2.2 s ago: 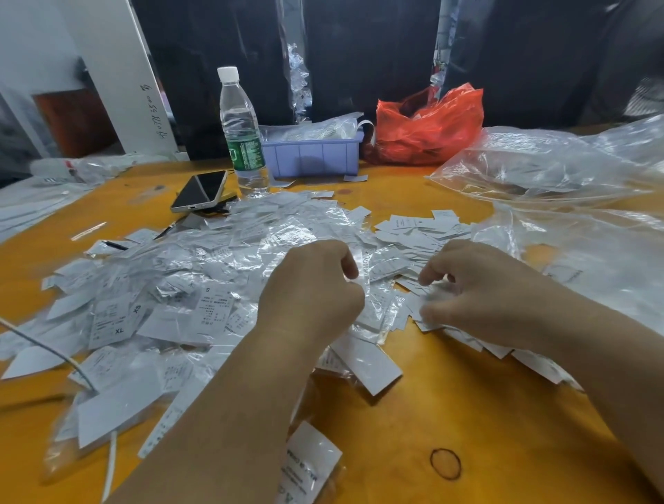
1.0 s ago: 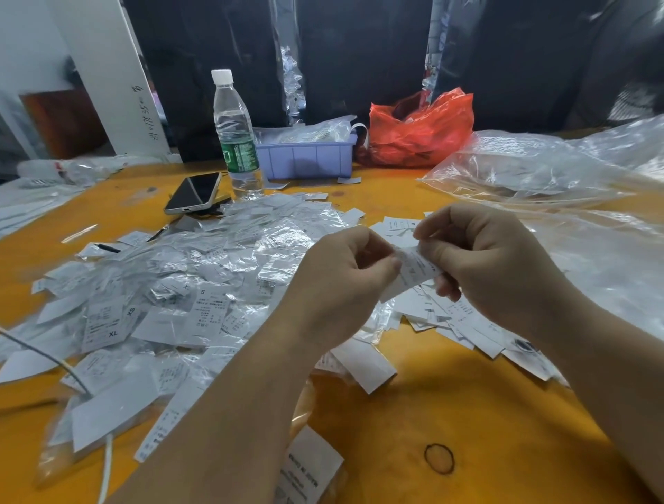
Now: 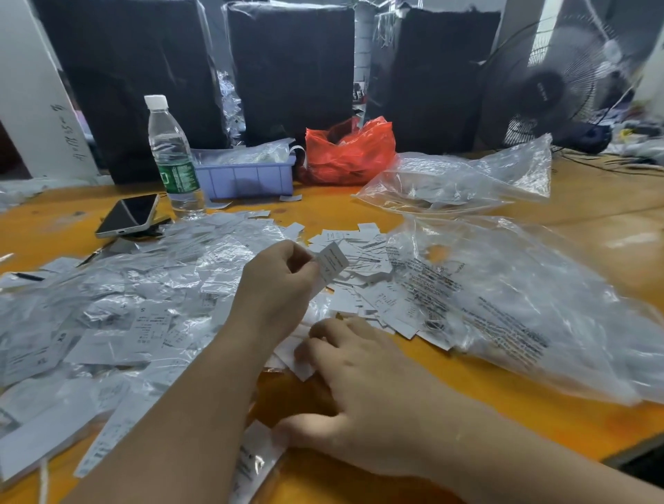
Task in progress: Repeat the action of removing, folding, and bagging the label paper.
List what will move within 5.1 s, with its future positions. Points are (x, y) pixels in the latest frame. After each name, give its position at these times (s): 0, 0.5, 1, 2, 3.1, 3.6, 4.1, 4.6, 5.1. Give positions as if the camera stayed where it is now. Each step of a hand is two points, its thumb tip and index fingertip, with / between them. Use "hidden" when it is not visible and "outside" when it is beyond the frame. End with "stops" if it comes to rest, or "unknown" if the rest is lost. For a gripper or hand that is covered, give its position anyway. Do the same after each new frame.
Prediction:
white paper label marked M: (328, 265) (326, 245) (362, 236) (385, 259) (386, 277) (334, 262) (328, 260) (322, 259) (316, 257)
small clear plastic sleeve: hidden hidden hidden hidden hidden (327, 220) (326, 239) (334, 244) (339, 233)
bagged blank-faced white label: (296, 355) (282, 344) hidden hidden hidden hidden hidden hidden hidden
left hand: (314, 260)/(318, 266) (309, 241)/(315, 249) (348, 230)/(351, 238) (378, 254)/(378, 257) (378, 277)/(377, 271) (331, 228)/(351, 251) (323, 233)/(330, 248) (319, 238)/(322, 253) (314, 226)/(326, 245)
right hand: (268, 419)/(293, 365) (249, 387)/(286, 344) (282, 329)/(297, 295) (451, 271)/(432, 261) (457, 282)/(433, 255) (345, 215)/(350, 189) (340, 244)/(337, 231) (335, 254)/(340, 258) (341, 256)/(352, 261)

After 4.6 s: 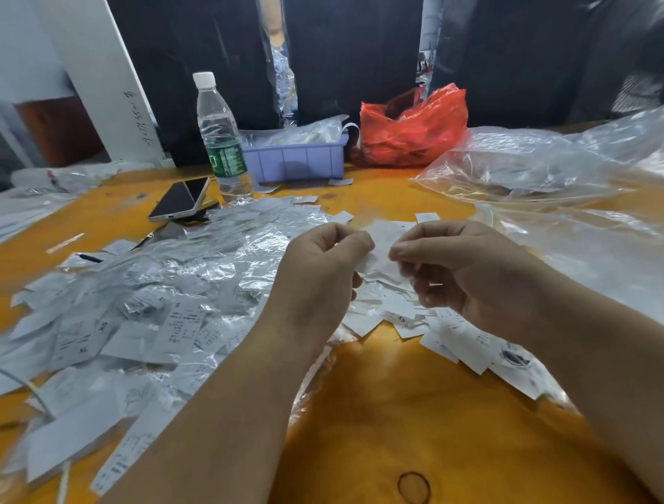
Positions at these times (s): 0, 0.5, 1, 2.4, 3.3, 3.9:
white paper label marked M: (370, 262) (363, 259) (390, 260) hidden (375, 248) (343, 227)
small clear plastic sleeve: (386, 244) (393, 232) (425, 210) (401, 242) (426, 211) (409, 224)
left hand: (368, 236)/(371, 254) (363, 221)/(376, 245) (383, 258)/(386, 214) (383, 223)/(395, 262) (387, 261)/(369, 216) (363, 246)/(363, 235)
right hand: (387, 257)/(393, 263) (395, 263)/(409, 268) (410, 215)/(423, 238) (408, 261)/(432, 258) (421, 217)/(425, 217) (409, 231)/(415, 234)

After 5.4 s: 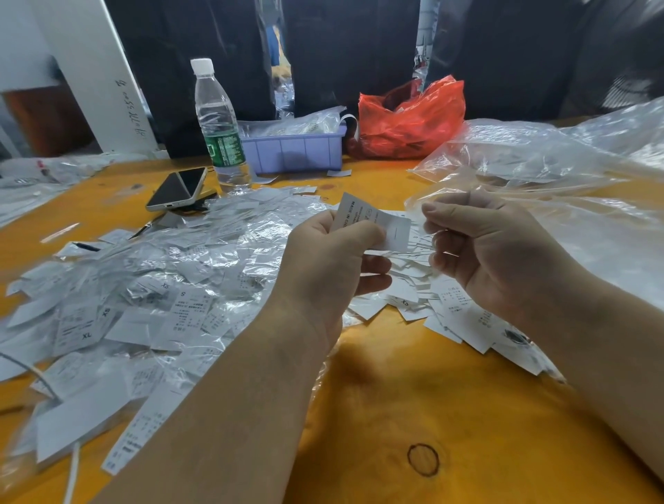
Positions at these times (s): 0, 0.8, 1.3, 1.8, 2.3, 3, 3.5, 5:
white paper label marked M: (373, 223) (371, 222) (385, 224) (400, 222) (420, 211) (425, 212) (421, 224) hidden
small clear plastic sleeve: (436, 206) (430, 212) (429, 212) (432, 207) (429, 206) (425, 212) (421, 224) hidden
left hand: (382, 231)/(382, 217) (382, 224)/(377, 214) (402, 222)/(404, 231) (368, 223)/(375, 232) (395, 218)/(389, 230) (400, 223)/(393, 233) (389, 225)/(389, 227) (401, 237)/(397, 239)
right hand: (417, 209)/(429, 209) (408, 235)/(405, 221) (408, 230)/(407, 219) (410, 222)/(416, 211) (405, 225)/(402, 213) (405, 219)/(396, 215) (391, 239)/(382, 240) (420, 212)/(412, 216)

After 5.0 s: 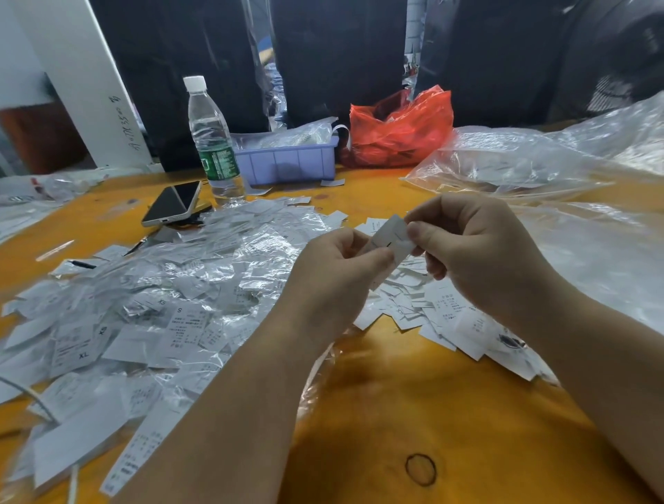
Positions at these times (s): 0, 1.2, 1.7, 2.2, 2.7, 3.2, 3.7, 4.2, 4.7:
white paper label marked L: (387, 247) (446, 278) (399, 255) (391, 266) hidden hidden hidden (376, 255) (409, 262)
small clear plastic sleeve: hidden hidden (441, 235) (415, 244) (409, 249) (426, 254) (412, 246) (432, 229) (454, 214)
left hand: (393, 248)/(390, 250) (425, 274)/(445, 286) (383, 262)/(396, 246) (388, 227)/(407, 261) (405, 249)/(403, 264) (415, 246)/(414, 266) (392, 247)/(397, 257) (381, 243)/(394, 229) (394, 264)/(409, 277)
right hand: (411, 223)/(403, 228) (528, 273)/(500, 259) (453, 218)/(446, 195) (423, 233)/(424, 205) (404, 261)/(390, 262) (414, 233)/(419, 245) (408, 283)/(396, 242) (425, 237)/(425, 250) (438, 220)/(446, 225)

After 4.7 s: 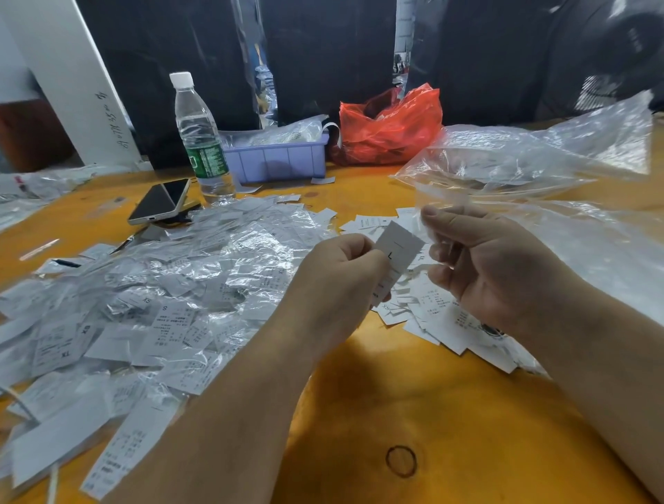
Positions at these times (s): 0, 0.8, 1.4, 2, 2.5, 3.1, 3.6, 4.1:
white paper label marked L: (393, 258) (402, 266) (382, 259) (381, 256) (398, 234) (406, 227) (409, 225) (376, 221)
small clear plastic sleeve: (436, 210) (424, 219) (409, 222) (404, 223) (421, 210) (406, 227) (409, 225) (376, 221)
left hand: (378, 260)/(393, 272) (393, 259)/(388, 282) (376, 252)/(398, 272) (373, 251)/(390, 267) (368, 253)/(384, 256) (375, 244)/(382, 257) (374, 240)/(378, 244) (357, 222)/(353, 238)
right hand: (420, 216)/(428, 221) (409, 233)/(405, 230) (398, 245)/(399, 238) (399, 237)/(398, 250) (414, 220)/(415, 228) (391, 238)/(385, 240) (396, 235)/(391, 235) (394, 239)/(399, 240)

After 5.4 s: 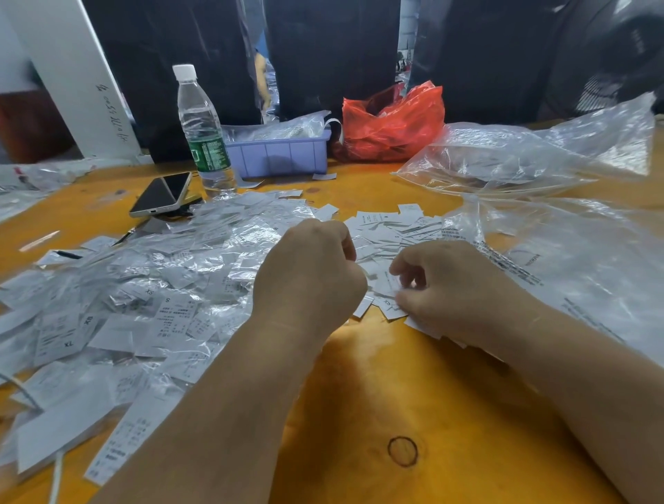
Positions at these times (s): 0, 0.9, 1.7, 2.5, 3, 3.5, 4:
white paper label marked XXL: hidden (383, 269) (408, 272) (431, 285) (397, 262) (372, 255) hidden
small clear plastic sleeve: hidden hidden hidden hidden (478, 224) (379, 224) (379, 221)
left hand: (339, 256)/(356, 252) (350, 271)/(370, 262) (392, 242)/(414, 263) (423, 276)/(425, 251) (382, 255)/(398, 226) (380, 208)/(390, 236) (380, 222)/(377, 230)
right hand: (399, 285)/(387, 263) (393, 255)/(397, 276) (435, 272)/(410, 266) (506, 310)/(491, 305) (480, 253)/(460, 226) (384, 216)/(380, 185) (379, 237)/(377, 238)

